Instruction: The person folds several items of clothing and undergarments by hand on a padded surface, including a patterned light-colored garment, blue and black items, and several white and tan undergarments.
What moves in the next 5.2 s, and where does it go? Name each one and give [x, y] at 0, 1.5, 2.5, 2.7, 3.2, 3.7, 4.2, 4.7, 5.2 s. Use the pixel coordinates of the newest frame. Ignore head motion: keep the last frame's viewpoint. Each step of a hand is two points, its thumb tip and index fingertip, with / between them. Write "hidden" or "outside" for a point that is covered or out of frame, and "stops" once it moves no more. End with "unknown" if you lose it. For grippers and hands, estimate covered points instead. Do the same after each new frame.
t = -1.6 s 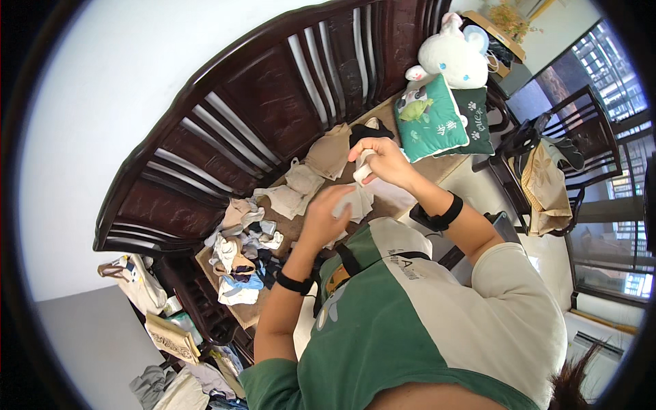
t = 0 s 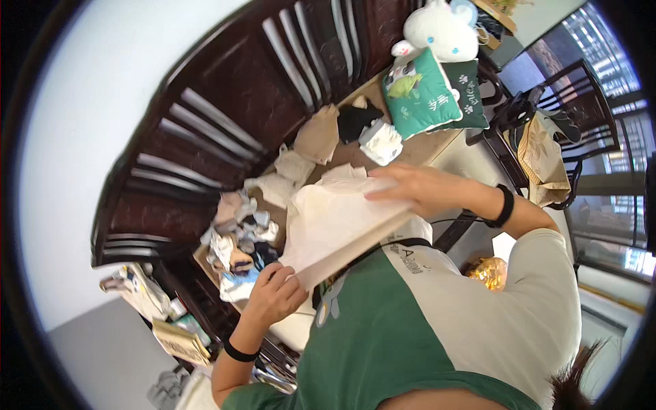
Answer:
pale pink underwear: [336, 225] [355, 255] [323, 222] [328, 221] [311, 213] [314, 218] stops
cream underwear: [221, 247] [221, 247] [221, 247] [221, 247] [221, 247] [212, 250] [216, 243] [239, 232] [269, 229]
left hand: [302, 289]/[297, 288] [325, 277]/[329, 248] [317, 229]/[309, 228] [314, 220]/[312, 219] [304, 219]/[289, 218] [217, 253]/[220, 255] [200, 262]/[204, 251] [222, 251]/[230, 233] [208, 256]/[216, 254]
right hand: [413, 197]/[371, 194] [372, 239]/[344, 226] [315, 205]/[306, 206] [321, 204]/[313, 209] [348, 208]/[347, 206] [310, 235]/[307, 233] [249, 239]/[240, 216] [257, 219]/[232, 173] [300, 179]/[308, 186]

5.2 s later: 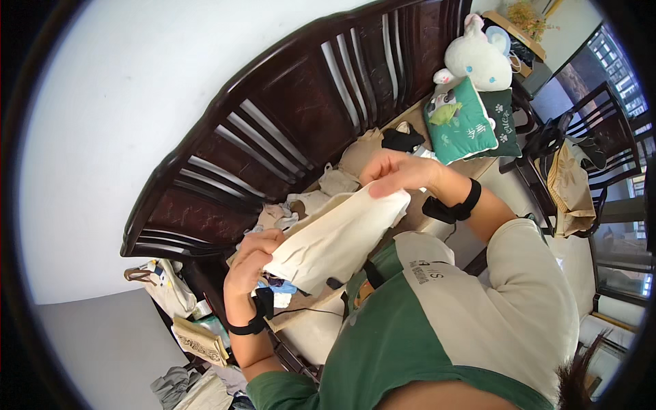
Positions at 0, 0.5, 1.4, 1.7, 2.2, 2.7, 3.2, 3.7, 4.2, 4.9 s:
cream underwear: [333, 236] [339, 208] [340, 205] [341, 193] [376, 235] [376, 195] [382, 198] [389, 206] [397, 200] [388, 181]
left hand: [270, 255]/[276, 255] [220, 215]/[234, 230] [261, 228]/[270, 228] [283, 242]/[281, 228] [312, 235]/[303, 234] [326, 229]/[320, 224] [355, 207]/[348, 197] [384, 234]/[378, 229] [398, 216]/[391, 216] [357, 233]/[345, 226]
right hand: [372, 194]/[376, 200] [416, 129]/[430, 144] [411, 167]/[412, 159] [406, 160]/[403, 152] [430, 185]/[437, 181] [424, 176]/[425, 166] [408, 173]/[401, 169] [426, 200]/[418, 197] [408, 206]/[406, 192] [403, 198]/[393, 182]

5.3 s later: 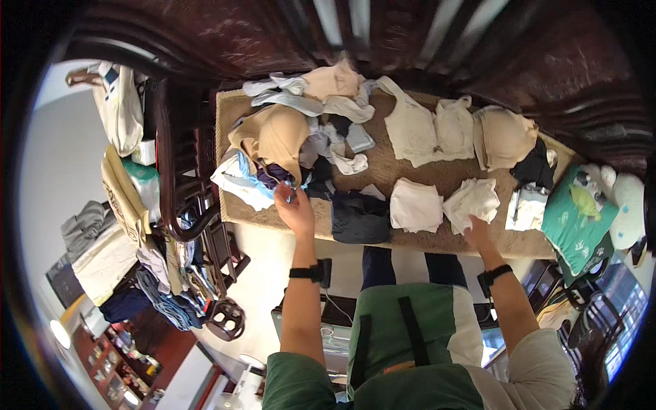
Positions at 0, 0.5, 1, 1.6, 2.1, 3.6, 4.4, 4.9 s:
tan bra: [275, 136] [267, 136] [270, 181] [411, 257] [467, 300] [451, 249] [447, 213] [444, 198]
left hand: [301, 185]/[286, 179] [264, 136]/[260, 150] [255, 217]/[249, 190] [360, 279]/[372, 248] [385, 248]/[379, 249] [335, 266]/[397, 232] [437, 234]/[426, 227] [426, 175]/[429, 183]
right hand: [467, 225]/[471, 206] [402, 237]/[401, 226] [378, 202]/[388, 169] [422, 299]/[438, 290] [481, 363]/[478, 350] [502, 210]/[494, 198] [480, 212]/[463, 195] [474, 191]/[459, 184]

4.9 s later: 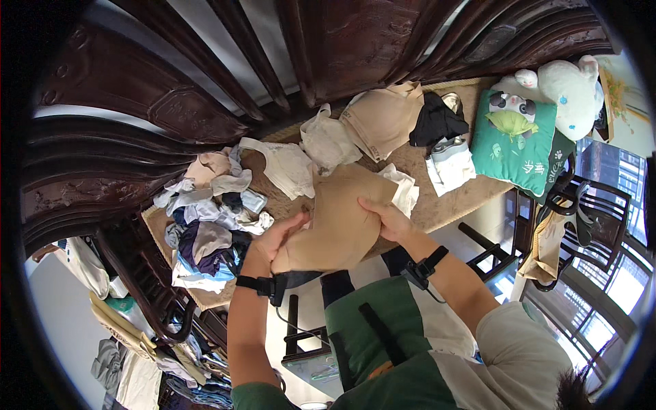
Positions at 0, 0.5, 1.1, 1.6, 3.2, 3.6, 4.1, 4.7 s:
tan bra: [336, 220] [310, 163] [313, 152] stops
pinkish beige underwear: [208, 167] [208, 167] [209, 168] [205, 172] [431, 368] outside outside outside
left hand: [302, 214]/[318, 213] [267, 186]/[254, 179] [203, 173]/[189, 169] [195, 191]/[189, 186] [403, 399]/[416, 394] outside unknown
right hand: [361, 198]/[350, 195] [344, 161]/[339, 158] [335, 208]/[337, 200] [292, 253]/[289, 246] [498, 362]/[499, 329] [541, 391]/[565, 387] [542, 397]/[554, 394] outside

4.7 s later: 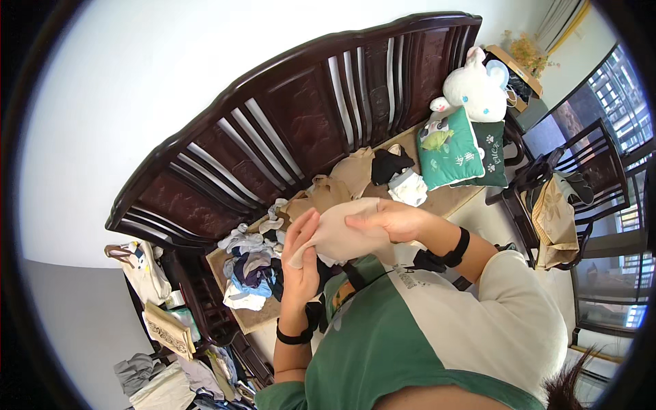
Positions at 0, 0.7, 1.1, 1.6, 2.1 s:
pinkish beige underwear: [343, 233] [332, 235] [344, 225] [346, 260] [334, 252]
left hand: [313, 243]/[312, 213] [290, 226]/[311, 217] [337, 249]/[345, 233] [343, 273]/[354, 256] [327, 265]/[342, 250]
right hand: [351, 210]/[332, 214] [368, 260]/[349, 243] [413, 173]/[419, 160] [371, 274]/[357, 240] [362, 271]/[349, 230]

